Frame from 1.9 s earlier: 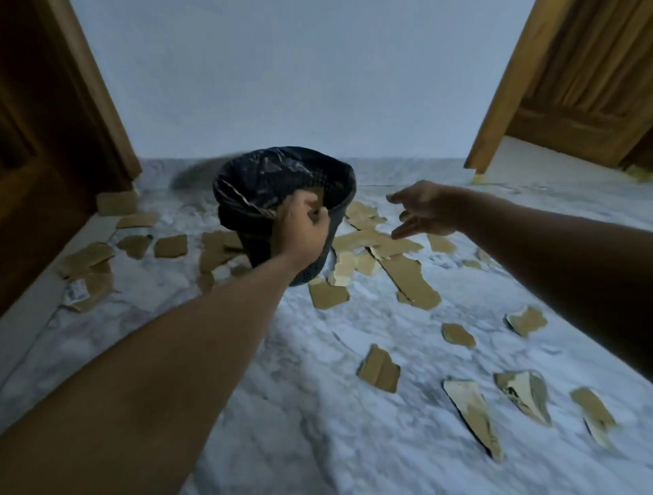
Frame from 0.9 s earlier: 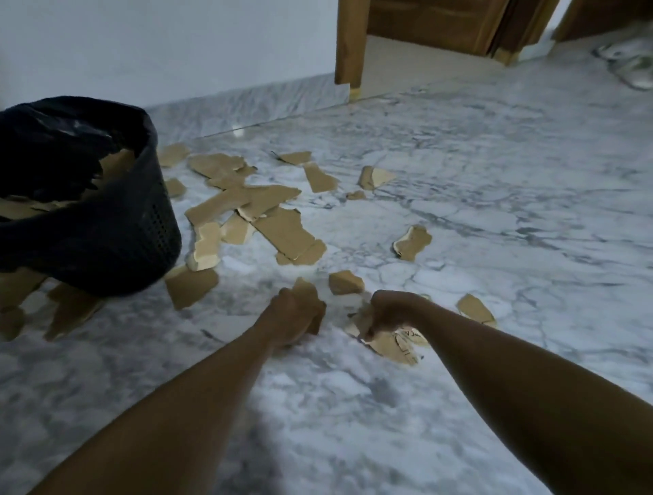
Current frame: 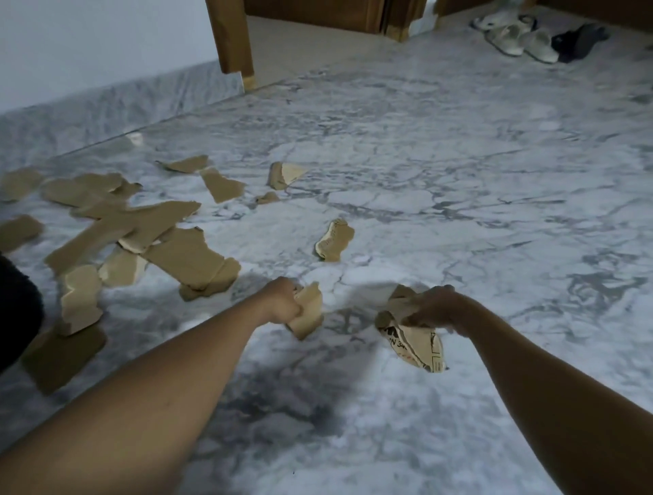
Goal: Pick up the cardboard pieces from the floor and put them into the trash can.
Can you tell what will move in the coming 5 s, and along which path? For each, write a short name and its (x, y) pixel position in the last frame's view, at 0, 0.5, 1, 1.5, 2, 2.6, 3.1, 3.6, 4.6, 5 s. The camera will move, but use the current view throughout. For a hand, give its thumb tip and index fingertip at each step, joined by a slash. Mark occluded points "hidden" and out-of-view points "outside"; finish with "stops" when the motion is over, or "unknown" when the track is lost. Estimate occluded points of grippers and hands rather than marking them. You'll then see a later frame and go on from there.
bunch of brown cardboard scraps: (306, 310) (343, 251) (325, 263) (101, 331) (120, 382) (117, 415) outside outside hidden hidden
bunch of printed cardboard scraps: (411, 335) (389, 323) (390, 321) (192, 292) (159, 302) (172, 312) (81, 350) outside (40, 332) (18, 360)
left hand: (302, 310)/(298, 294) (335, 256)/(324, 245) (316, 270)/(307, 251) (99, 334)/(97, 330) (114, 387)/(94, 368) (131, 393)/(133, 370) (65, 475)/(86, 420) outside unknown
right hand: (399, 324)/(410, 311) (375, 325)/(387, 307) (378, 324)/(387, 308) (200, 282)/(220, 276) (168, 288)/(190, 265) (189, 307)/(216, 275) (117, 329)/(140, 324) outside/(22, 447) (98, 337)/(85, 296) unknown

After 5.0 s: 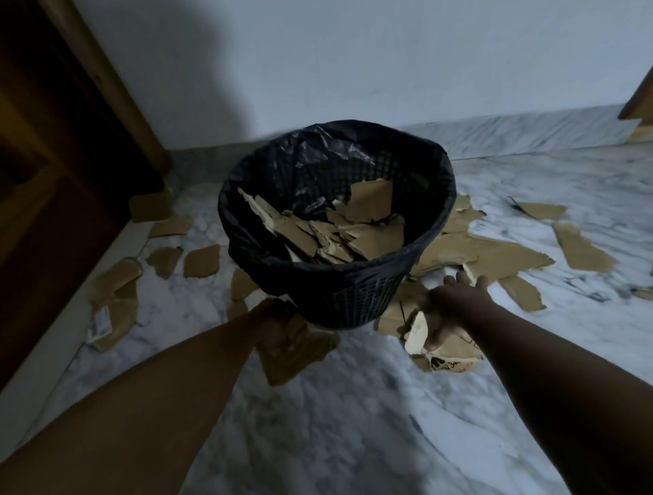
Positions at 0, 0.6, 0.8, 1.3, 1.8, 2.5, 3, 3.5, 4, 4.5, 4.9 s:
black trash can with bag liner: (337, 223) (337, 223) (337, 223) (337, 223) (337, 223) (322, 233) (354, 97) outside outside outside outside
bunch of brown cardboard scraps: hidden (329, 400) (416, 435) (439, 101) (313, 212) hidden hidden hidden hidden hidden hidden
bunch of printed cardboard scraps: (424, 346) (412, 374) (477, 408) (599, 73) hidden hidden hidden hidden hidden hidden hidden

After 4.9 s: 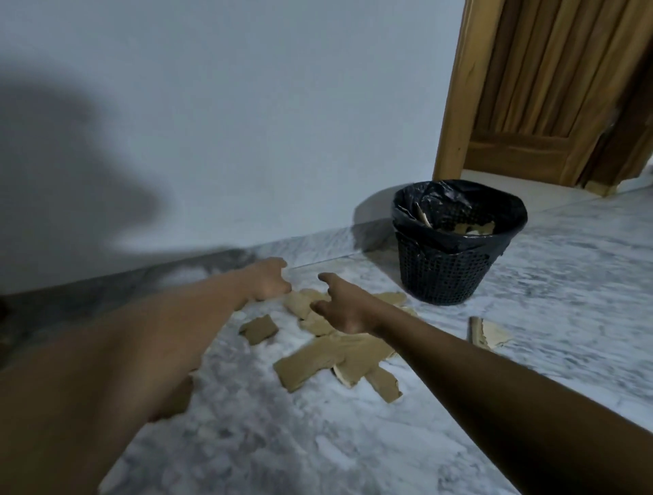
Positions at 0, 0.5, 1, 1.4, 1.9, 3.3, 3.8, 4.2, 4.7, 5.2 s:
stack of large cardboard scraps: hidden hidden (65, 438) (70, 439) (111, 426) (41, 451) outside outside outside outside
stack of flat cardboard scraps: hidden hidden (107, 403) (128, 395) (151, 360) (140, 377) (90, 400) (43, 423) outside outside
left hand: (290, 288)/(284, 263) (116, 324)/(108, 327) (67, 367)/(71, 353) (71, 417)/(89, 383) (107, 422)/(119, 369) (40, 441)/(45, 412) unknown
right hand: (314, 299)/(325, 271) (113, 290)/(125, 260) (66, 325)/(75, 308) (130, 402)/(128, 378) (145, 363)/(159, 355) (137, 399)/(149, 378) unknown

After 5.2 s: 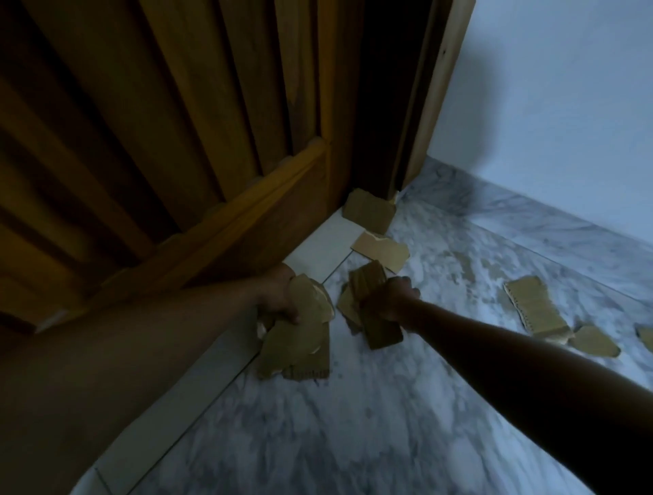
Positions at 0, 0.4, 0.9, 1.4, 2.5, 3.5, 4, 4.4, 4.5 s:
stack of large cardboard scraps: (296, 329) (302, 332) (313, 270) (318, 256) (399, 264) (369, 240) (376, 270) (385, 284) (387, 287)
stack of flat cardboard scraps: (370, 304) (375, 312) (372, 330) (374, 343) (470, 330) (466, 331) (520, 307) (495, 357) (493, 362)
left hand: (300, 325)/(293, 293) (309, 324)/(296, 286) (313, 260)/(295, 248) (316, 247)/(294, 228) (401, 250)/(370, 231) (381, 235)/(372, 202) (399, 249)/(388, 233) unknown
right hand: (358, 303)/(385, 290) (369, 308)/(380, 292) (355, 328)/(369, 300) (351, 336)/(366, 324) (457, 320)/(473, 308) (451, 319)/(473, 299) (506, 288)/(526, 276) (490, 340)/(506, 326) (493, 355)/(508, 321)

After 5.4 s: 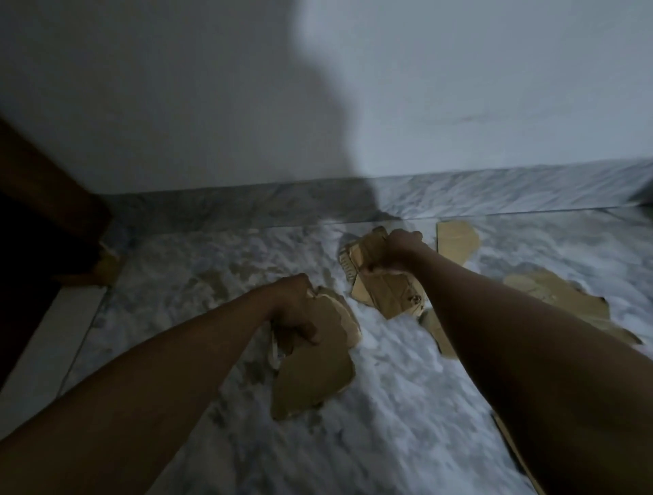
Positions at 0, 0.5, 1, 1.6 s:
stack of large cardboard scraps: (314, 355) (315, 352) (317, 358) (479, 228)
stack of flat cardboard scraps: (381, 276) (373, 273) (367, 276) (573, 261)
left hand: (322, 333)/(311, 286) (323, 341)/(309, 288) (322, 341)/(304, 288) (497, 221)/(503, 179)
right hand: (360, 270)/(392, 242) (364, 272)/(379, 259) (370, 255)/(379, 249) (611, 226)/(595, 232)

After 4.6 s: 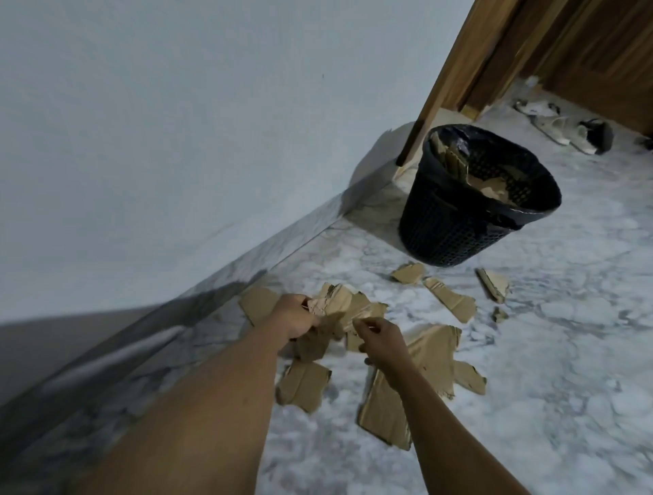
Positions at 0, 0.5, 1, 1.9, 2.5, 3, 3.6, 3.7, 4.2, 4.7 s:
bunch of small torn cardboard scraps: (321, 319) (286, 332) (282, 317) (311, 368) (299, 406) (299, 408) (294, 406) (297, 411) (293, 430) (400, 397)
bunch of ragged cardboard scraps: (362, 314) (361, 313) (345, 318) (365, 305) (343, 322) (340, 327) (334, 331) (334, 332) (336, 328) (441, 333)
left hand: (319, 323)/(318, 315) (277, 313)/(274, 315) (278, 307)/(272, 295) (314, 363)/(311, 353) (292, 399)/(293, 371) (278, 401)/(280, 380) (288, 409)/(279, 383) (291, 418)/(279, 390) (289, 442)/(275, 395) (414, 397)/(376, 376)
right hand: (354, 318)/(355, 325) (329, 300)/(327, 316) (324, 338)/(341, 315) (388, 285)/(383, 290) (330, 318)/(358, 313) (332, 325)/(343, 311) (338, 326)/(355, 315) (337, 326)/(355, 315) (339, 321)/(366, 295) (445, 319)/(460, 338)

